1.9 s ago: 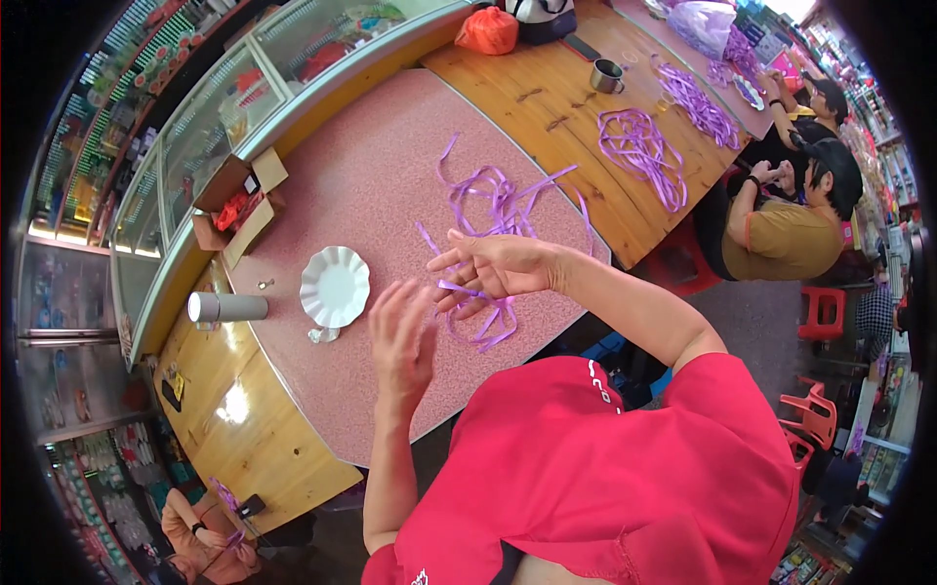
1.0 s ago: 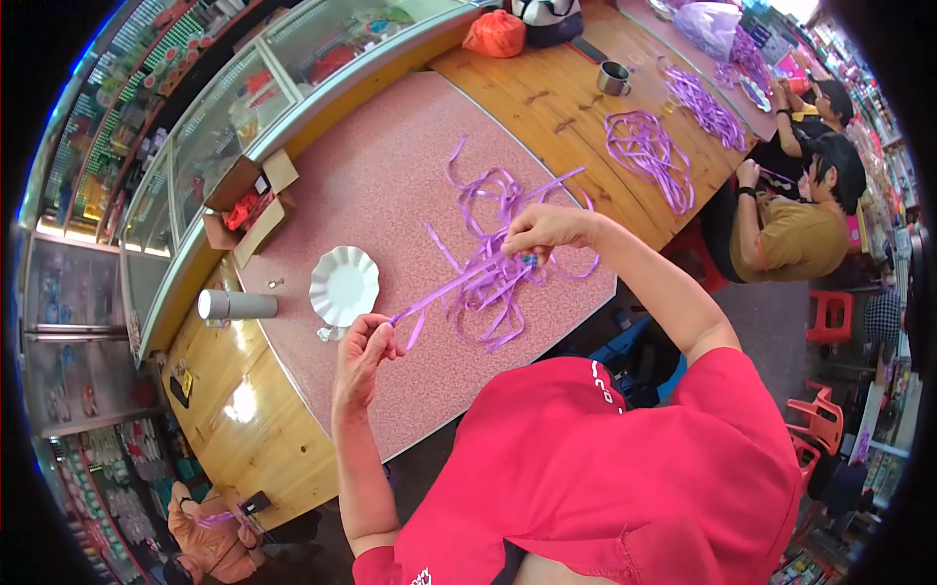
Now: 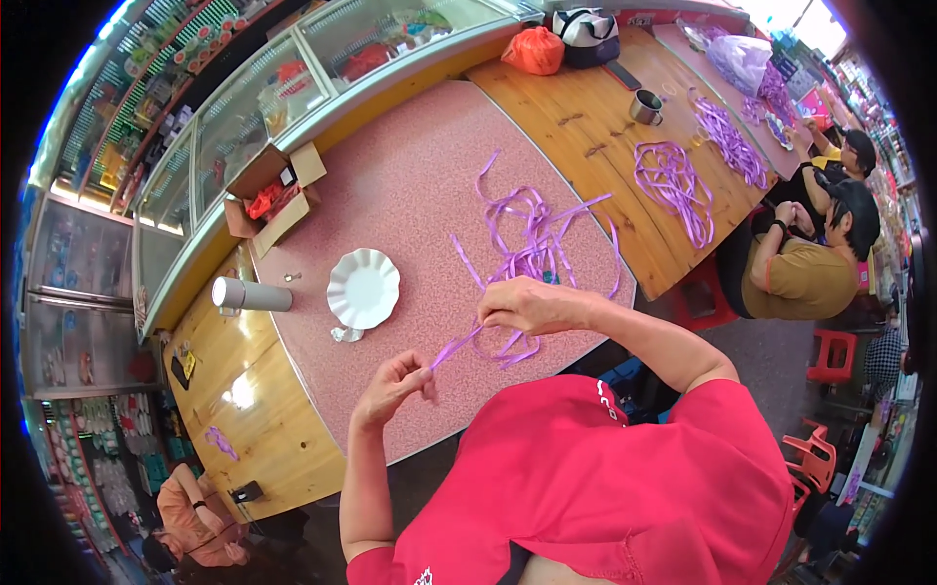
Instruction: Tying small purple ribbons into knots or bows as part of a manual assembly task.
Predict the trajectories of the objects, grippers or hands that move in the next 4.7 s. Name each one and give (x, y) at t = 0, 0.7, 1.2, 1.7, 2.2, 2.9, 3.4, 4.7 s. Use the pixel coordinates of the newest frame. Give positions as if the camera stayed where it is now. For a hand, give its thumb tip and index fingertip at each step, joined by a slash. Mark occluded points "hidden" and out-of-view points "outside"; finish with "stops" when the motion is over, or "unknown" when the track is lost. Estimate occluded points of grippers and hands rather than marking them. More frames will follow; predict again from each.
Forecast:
purple ribbon: (461, 342) (449, 326) (449, 336) (480, 330) (494, 301) (470, 304) (500, 354) (492, 357)
left hand: (431, 366)/(436, 374) (351, 387)/(361, 393) (305, 410)/(316, 419) (387, 369)/(400, 370) (442, 304)/(469, 280) (329, 339)/(336, 327) (412, 323)/(417, 304) (434, 339)/(437, 328)
right hand: (489, 329)/(487, 322) (544, 267)/(543, 262) (584, 256)/(585, 254) (537, 273)/(527, 266) (533, 298)/(522, 288) (642, 247)/(636, 244) (575, 264)/(566, 252) (479, 319)/(463, 307)

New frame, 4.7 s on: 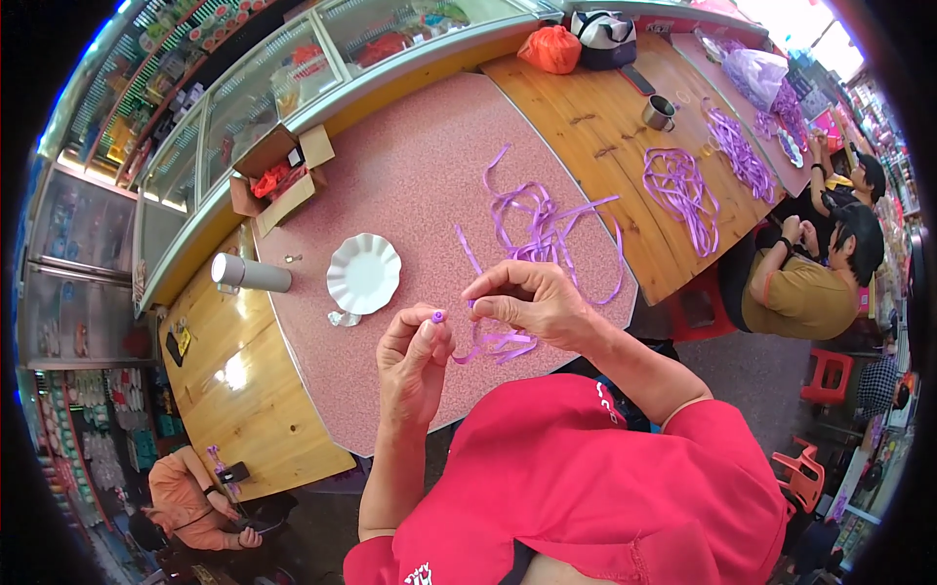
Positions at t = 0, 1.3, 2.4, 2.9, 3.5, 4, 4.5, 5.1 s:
purple ribbon: (490, 347) (496, 361) (490, 352) (482, 342) (471, 343) (455, 350) (452, 345) (461, 361)
left hand: (433, 325)/(436, 314) (462, 339)/(461, 330) (464, 331)/(461, 327) (454, 331)/(447, 327) (453, 334)/(447, 335) (455, 353)/(453, 342) (446, 348)/(452, 343) (458, 358)/(460, 356)
right hand: (480, 307)/(465, 294) (479, 329)/(469, 321) (475, 327)/(469, 320) (462, 323)/(456, 314) (467, 336)/(459, 327) (470, 356)/(461, 342) (462, 353)/(457, 334) (477, 368)/(468, 355)

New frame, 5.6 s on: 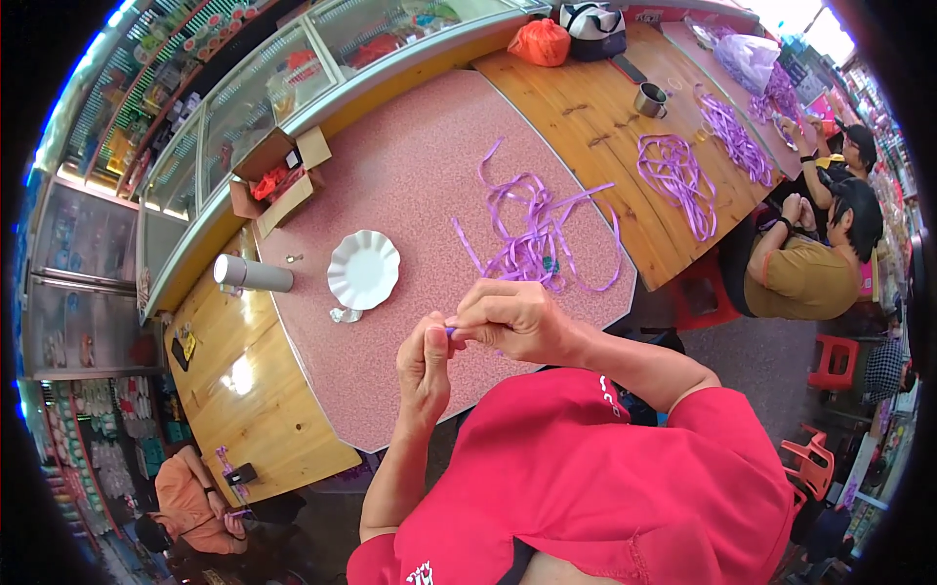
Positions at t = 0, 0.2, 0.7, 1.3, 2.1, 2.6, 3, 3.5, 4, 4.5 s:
purple ribbon: (451, 332) (450, 338) (450, 352) (447, 323) (451, 347) (457, 338) (459, 340) (457, 347) (457, 331) (467, 333)
left hand: (436, 327)/(456, 341) (432, 337)/(454, 345) (446, 349)/(451, 350) (428, 316)/(447, 330) (436, 347)/(458, 349) (430, 329)/(451, 341) (441, 338)/(453, 339) (452, 346)/(457, 343) (434, 329)/(458, 340) (442, 341)/(452, 338)
right hand: (465, 336)/(459, 329) (462, 342)/(455, 329) (467, 360)/(455, 346) (459, 333)/(451, 317) (462, 354)/(454, 341) (461, 348)/(453, 327) (466, 350)/(459, 330) (472, 354)/(464, 341) (466, 344)/(452, 330) (464, 350)/(457, 329)

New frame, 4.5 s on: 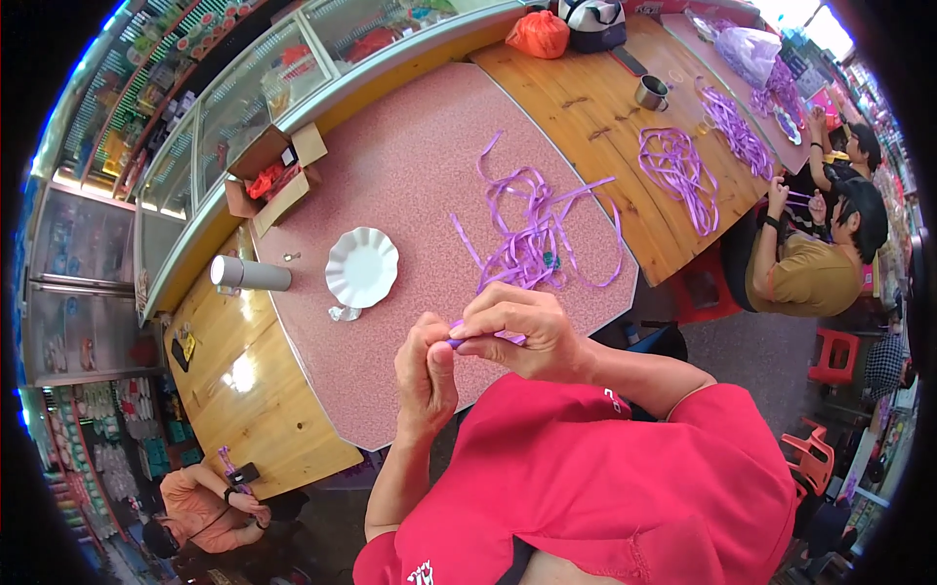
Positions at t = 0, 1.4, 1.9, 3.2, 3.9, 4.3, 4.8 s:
purple ribbon: (468, 338) (379, 364) stops
purple ribbon: hidden (479, 287) (489, 254) (487, 296) (487, 306) (485, 302) (473, 299)
left hand: (443, 345)/(453, 340) (469, 294)/(462, 276) (420, 303)/(426, 304) (467, 311)/(472, 312) (382, 278)/(359, 265) (369, 268)/(363, 265) (446, 282)/(446, 265)
right hand: (466, 353)/(458, 333) (477, 278)/(476, 270) (547, 221)/(548, 220) (477, 306)/(468, 280) (466, 300)/(472, 297) (477, 289)/(481, 286) (457, 273)/(461, 268)

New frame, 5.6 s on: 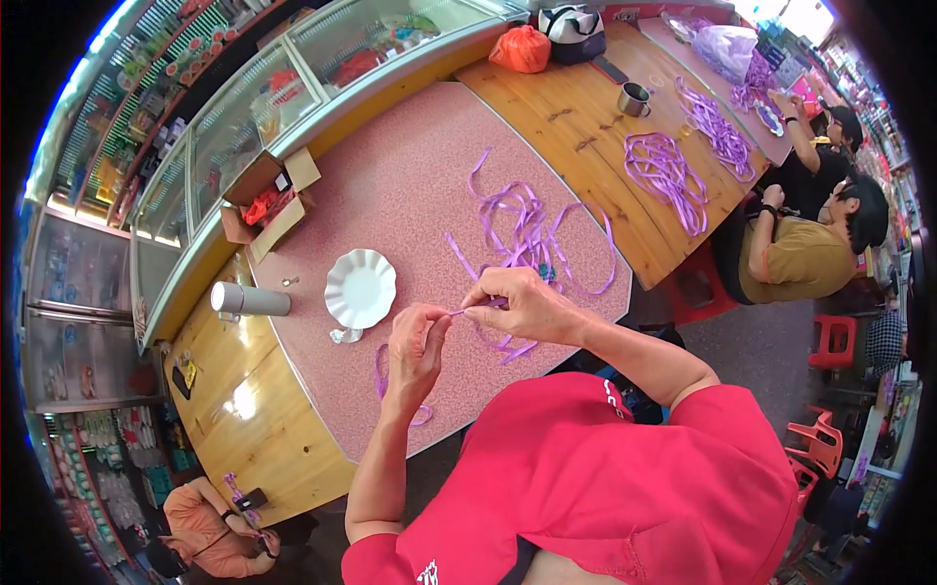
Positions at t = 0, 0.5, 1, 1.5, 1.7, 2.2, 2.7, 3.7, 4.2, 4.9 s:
purple ribbon: (476, 312) (459, 317) (492, 342) (464, 322) (457, 319) (438, 320) (439, 336) (437, 317) (453, 313) (471, 306)
left hand: (447, 321)/(442, 318) (428, 343)/(429, 341) (457, 334)/(458, 330) (450, 334)/(449, 331) (448, 338)/(447, 336) (444, 334)/(441, 335) (413, 327)/(422, 323) (437, 324)/(435, 321) (433, 316)/(429, 310) (442, 317)/(431, 313)
right hand: (473, 315)/(472, 305) (472, 310)/(471, 304) (459, 315)/(471, 327) (456, 311)/(465, 332) (449, 320)/(462, 336) (437, 319)/(439, 328) (449, 330)/(440, 326) (448, 313)/(445, 307) (443, 298)/(448, 312) (456, 316)/(453, 305)

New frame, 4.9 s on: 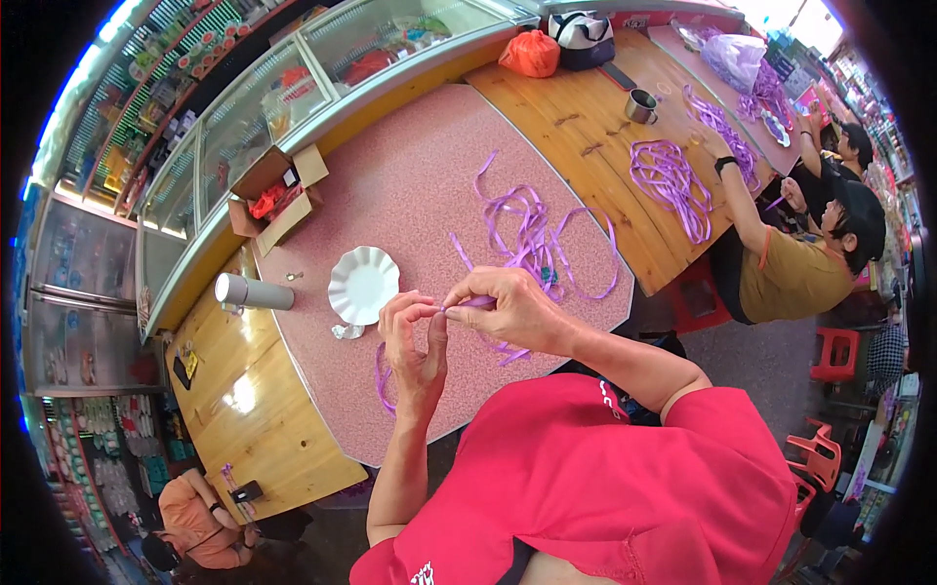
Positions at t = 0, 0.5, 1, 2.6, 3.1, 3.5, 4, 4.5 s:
purple ribbon: (471, 304) (475, 304) (472, 312) (475, 322) (463, 331) (453, 323) (451, 322) (464, 319)
left hand: (443, 314)/(432, 310) (452, 316)/(442, 314) (455, 319)/(447, 309) (364, 387)/(367, 388) (444, 334)/(444, 335) (436, 332)/(438, 330) (435, 327)/(442, 328) (442, 324)/(444, 329)
right hand: (456, 313)/(454, 303) (464, 316)/(459, 307) (475, 312)/(479, 311) (584, 210)/(581, 218) (462, 302)/(452, 289) (459, 328)/(457, 319) (461, 318)/(459, 314) (460, 329)/(455, 315)

